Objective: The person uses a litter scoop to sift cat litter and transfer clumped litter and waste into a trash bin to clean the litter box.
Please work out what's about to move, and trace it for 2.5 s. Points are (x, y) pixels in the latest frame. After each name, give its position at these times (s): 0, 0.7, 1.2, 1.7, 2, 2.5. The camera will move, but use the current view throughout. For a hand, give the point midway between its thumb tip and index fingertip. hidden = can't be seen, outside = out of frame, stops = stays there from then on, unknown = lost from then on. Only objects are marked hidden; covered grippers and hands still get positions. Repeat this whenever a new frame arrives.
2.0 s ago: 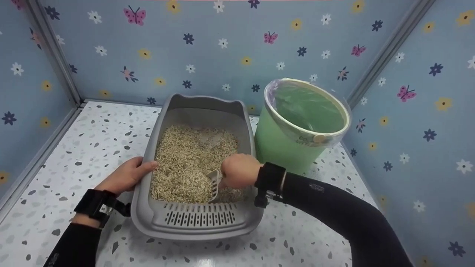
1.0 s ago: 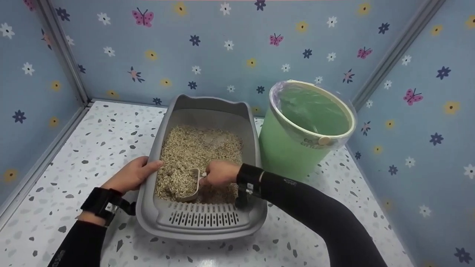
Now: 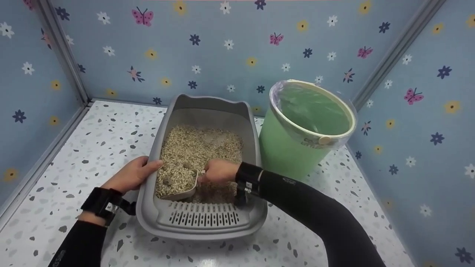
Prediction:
beige slotted litter scoop: (187, 182) (186, 172) stops
right hand: (200, 175) (196, 167) stops

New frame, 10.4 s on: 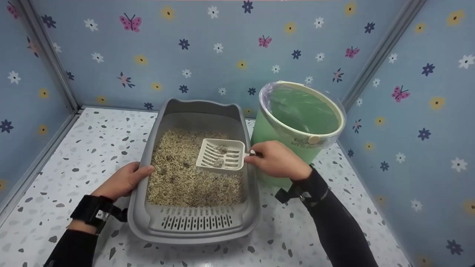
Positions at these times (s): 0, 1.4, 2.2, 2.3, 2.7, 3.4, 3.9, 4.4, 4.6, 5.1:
beige slotted litter scoop: (226, 155) (305, 101) (301, 100) (302, 98) (282, 89) (218, 145) (196, 153) (188, 162) (190, 163) (193, 168)
clumps of used cat litter: (220, 155) (300, 102) hidden hidden hidden hidden hidden hidden hidden hidden
right hand: (246, 157) (317, 111) (327, 103) (328, 104) (299, 100) (246, 142) (215, 158) (209, 174) (209, 176) (226, 156)

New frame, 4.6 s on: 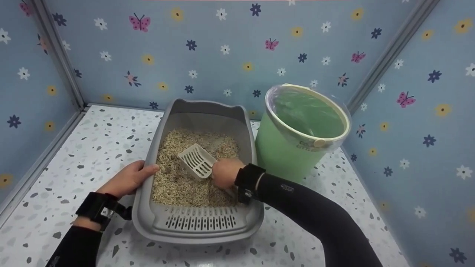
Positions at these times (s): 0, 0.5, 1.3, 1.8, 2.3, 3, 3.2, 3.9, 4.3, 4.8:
beige slotted litter scoop: (201, 163) (188, 159) stops
gray plastic litter box: (200, 173) (200, 173) (200, 173) (185, 170) (183, 171) (173, 170) (172, 171) (171, 169) (174, 165) (174, 163)
left hand: (150, 166) (149, 166) (144, 193) (119, 174) (111, 187) (96, 177) (94, 166) (104, 182) (99, 169) (96, 176)
right hand: (213, 177) (231, 157) (253, 170) (235, 181) (237, 166) (242, 160) (241, 168) (247, 172) stops

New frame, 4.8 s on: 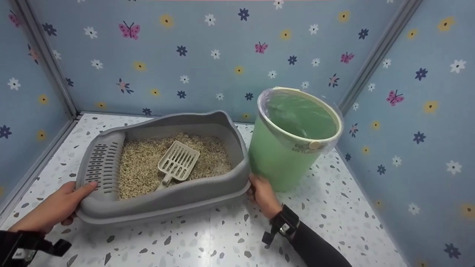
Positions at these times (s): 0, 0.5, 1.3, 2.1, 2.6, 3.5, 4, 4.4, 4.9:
gray plastic litter box: (166, 168) (168, 165) (170, 163) (169, 164) (171, 166) (177, 167) (180, 167) (181, 168) (190, 175)
left hand: (88, 183) (93, 187) (94, 177) (98, 164) (113, 163) (126, 161) (128, 153) (129, 150) (138, 152)
right hand: (243, 175) (243, 169) (243, 171) (240, 172) (242, 175) (241, 172) (240, 186) (238, 172) (243, 187)

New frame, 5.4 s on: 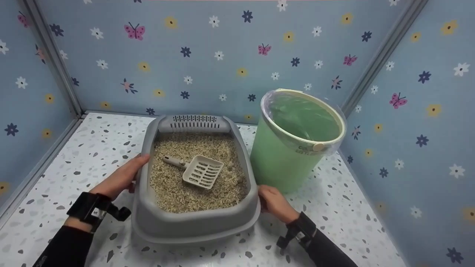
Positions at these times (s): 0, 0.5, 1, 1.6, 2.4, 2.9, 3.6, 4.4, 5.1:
beige slotted litter scoop: (197, 170) (197, 170) (197, 170) (202, 176) (222, 180) (213, 159) (204, 142) (204, 147) (222, 141)
right hand: (249, 189) (248, 178) (259, 172) (189, 162) (201, 162) (212, 137) (208, 147) (212, 154) (224, 154)

